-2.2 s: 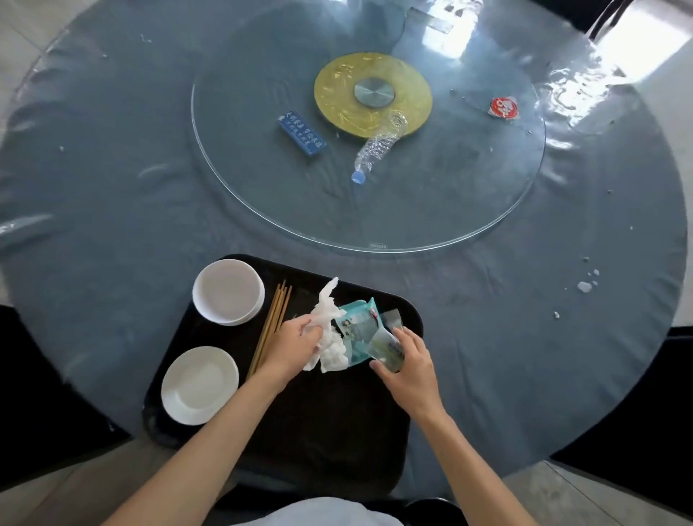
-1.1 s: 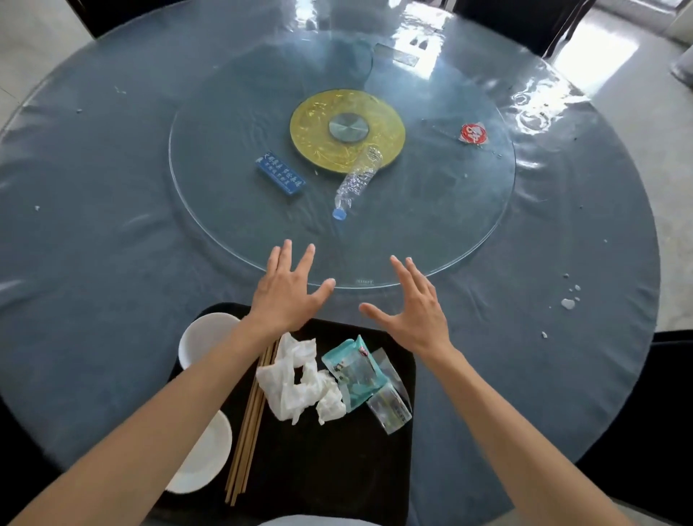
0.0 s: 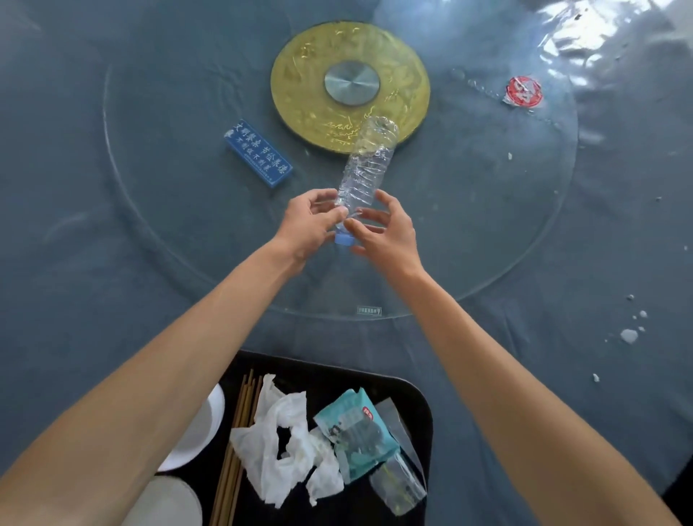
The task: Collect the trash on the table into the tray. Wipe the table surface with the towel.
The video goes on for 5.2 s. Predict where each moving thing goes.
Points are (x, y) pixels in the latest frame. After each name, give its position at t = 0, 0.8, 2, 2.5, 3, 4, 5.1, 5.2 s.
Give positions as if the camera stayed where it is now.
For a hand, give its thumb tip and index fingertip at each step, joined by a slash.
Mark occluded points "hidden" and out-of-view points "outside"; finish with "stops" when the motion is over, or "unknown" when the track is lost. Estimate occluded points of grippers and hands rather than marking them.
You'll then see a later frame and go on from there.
clear plastic bottle with blue cap: (365, 176) outside outside stops
left hand: (346, 209)/(339, 195) outside/(264, 511) outside outside unknown
right hand: (344, 223)/(375, 196) outside/(331, 523) outside outside unknown

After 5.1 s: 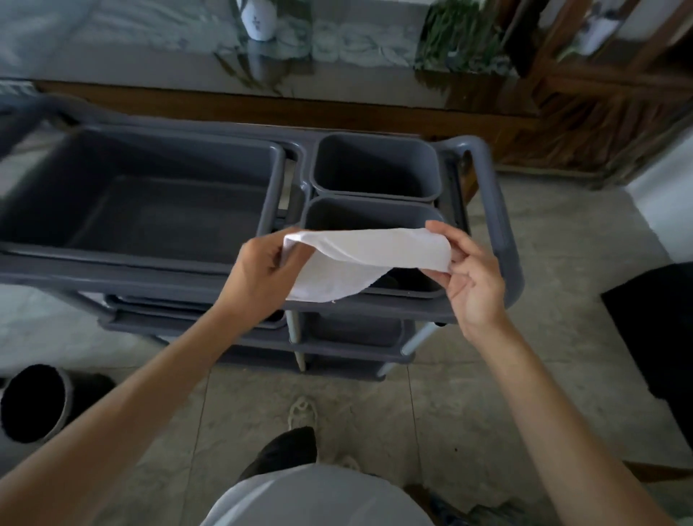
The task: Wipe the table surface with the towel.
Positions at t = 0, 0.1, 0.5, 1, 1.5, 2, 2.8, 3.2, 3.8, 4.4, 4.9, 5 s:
white towel: (357, 258) (339, 267) (237, 413) outside hidden hidden hidden hidden hidden hidden hidden hidden
left hand: (307, 240)/(322, 253) (286, 241)/(277, 283) (118, 422)/(146, 470) unknown
right hand: (449, 265)/(428, 231) (432, 265)/(417, 228) (312, 331)/(327, 355) outside unknown

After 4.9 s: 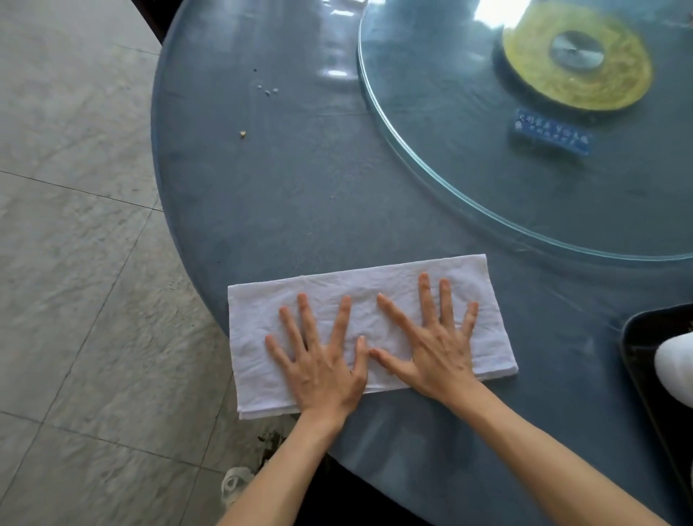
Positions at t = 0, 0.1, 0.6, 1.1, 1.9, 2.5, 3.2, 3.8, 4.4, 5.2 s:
white towel: (368, 332) (361, 321) (313, 246) (265, 159) (258, 143) (254, 84) (267, 14) outside outside outside
left hand: (360, 342)/(341, 300) (352, 327)/(332, 287) (308, 245)/(281, 208) (262, 151)/(244, 119) (258, 173)/(250, 120) (252, 103)/(249, 58) (262, 27)/outside outside outside outside
right hand: (373, 349)/(386, 295) (365, 337)/(379, 283) (313, 256)/(328, 209) (263, 164)/(282, 125) (263, 179)/(274, 129) (257, 109)/(272, 70) (266, 31)/(285, 5) outside outside outside

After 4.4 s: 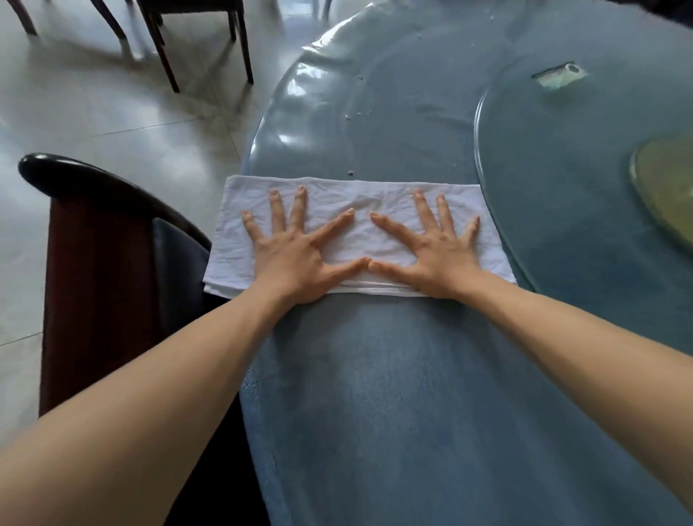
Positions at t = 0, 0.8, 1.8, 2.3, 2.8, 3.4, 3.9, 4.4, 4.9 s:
white towel: (360, 236) (352, 129) (382, 67) (411, 37) (430, 22) (463, 11) (502, 6) (537, 2) (564, 3)
left hand: (368, 259)/(349, 204) (346, 136)/(346, 101) (374, 66)/(388, 43) (402, 31)/(419, 17) (425, 16)/(444, 6) (458, 5)/outside (497, 1)/outside outside outside
right hand: (371, 262)/(377, 211) (350, 144)/(368, 114) (376, 72)/(402, 58) (402, 41)/(429, 33) (425, 27)/(452, 19) (459, 10)/(485, 9) (496, 5)/(522, 2) (529, 3)/(557, 2) outside/(586, 4)

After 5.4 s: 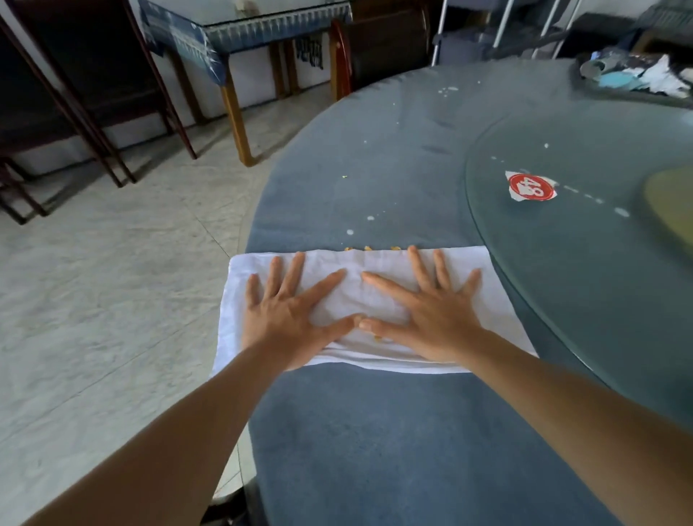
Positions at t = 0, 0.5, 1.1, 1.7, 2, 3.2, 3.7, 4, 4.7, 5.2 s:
white towel: (366, 309) (345, 264) (340, 213) (355, 164) (369, 145) (456, 86) (490, 77) (508, 74) (519, 70) (517, 70)
left hand: (357, 317)/(340, 267) (340, 272)/(333, 228) (339, 215)/(344, 182) (352, 162)/(366, 140) (365, 140)/(379, 120) (454, 82)/(470, 73) (489, 73)/(507, 66) (506, 66)/(526, 62) (517, 67)/(538, 61) (512, 65)/(529, 66)
right hand: (365, 325)/(370, 269) (346, 273)/(358, 233) (340, 217)/(361, 190) (354, 161)/(379, 147) (369, 147)/(391, 130) (453, 81)/(476, 78) (489, 70)/(511, 70) (506, 70)/(527, 69) (516, 65)/(538, 65) (517, 66)/(539, 64)

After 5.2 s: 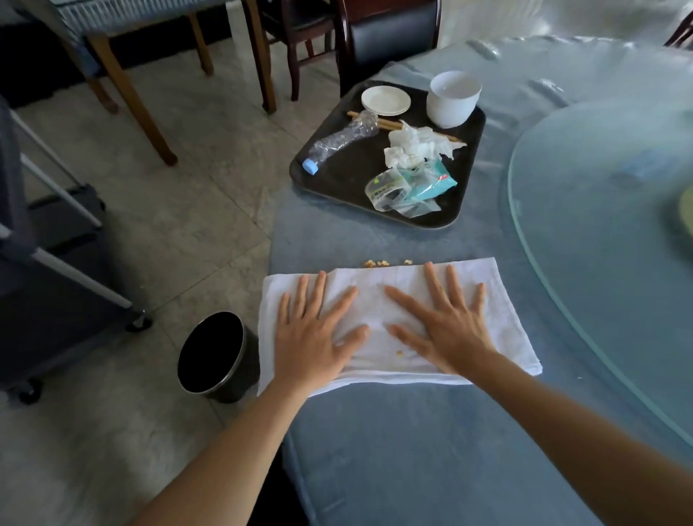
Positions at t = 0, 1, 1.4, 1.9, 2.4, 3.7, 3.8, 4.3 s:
white towel: (388, 323) (370, 341) (373, 335) (383, 341) (389, 336) (418, 295) (429, 289) (434, 296)
left hand: (364, 327)/(351, 286) (340, 358)/(344, 311) (333, 363)/(344, 312) (342, 300)/(353, 298) (396, 292)/(400, 281) (423, 251)/(466, 261) (431, 250)/(492, 254) (471, 258)/(490, 274)
right hand: (393, 326)/(392, 281) (405, 342)/(411, 312) (403, 337)/(414, 309) (396, 393)/(442, 392) (399, 378)/(471, 399) (416, 362)/(471, 358) (438, 358)/(507, 365) (496, 348)/(474, 361)

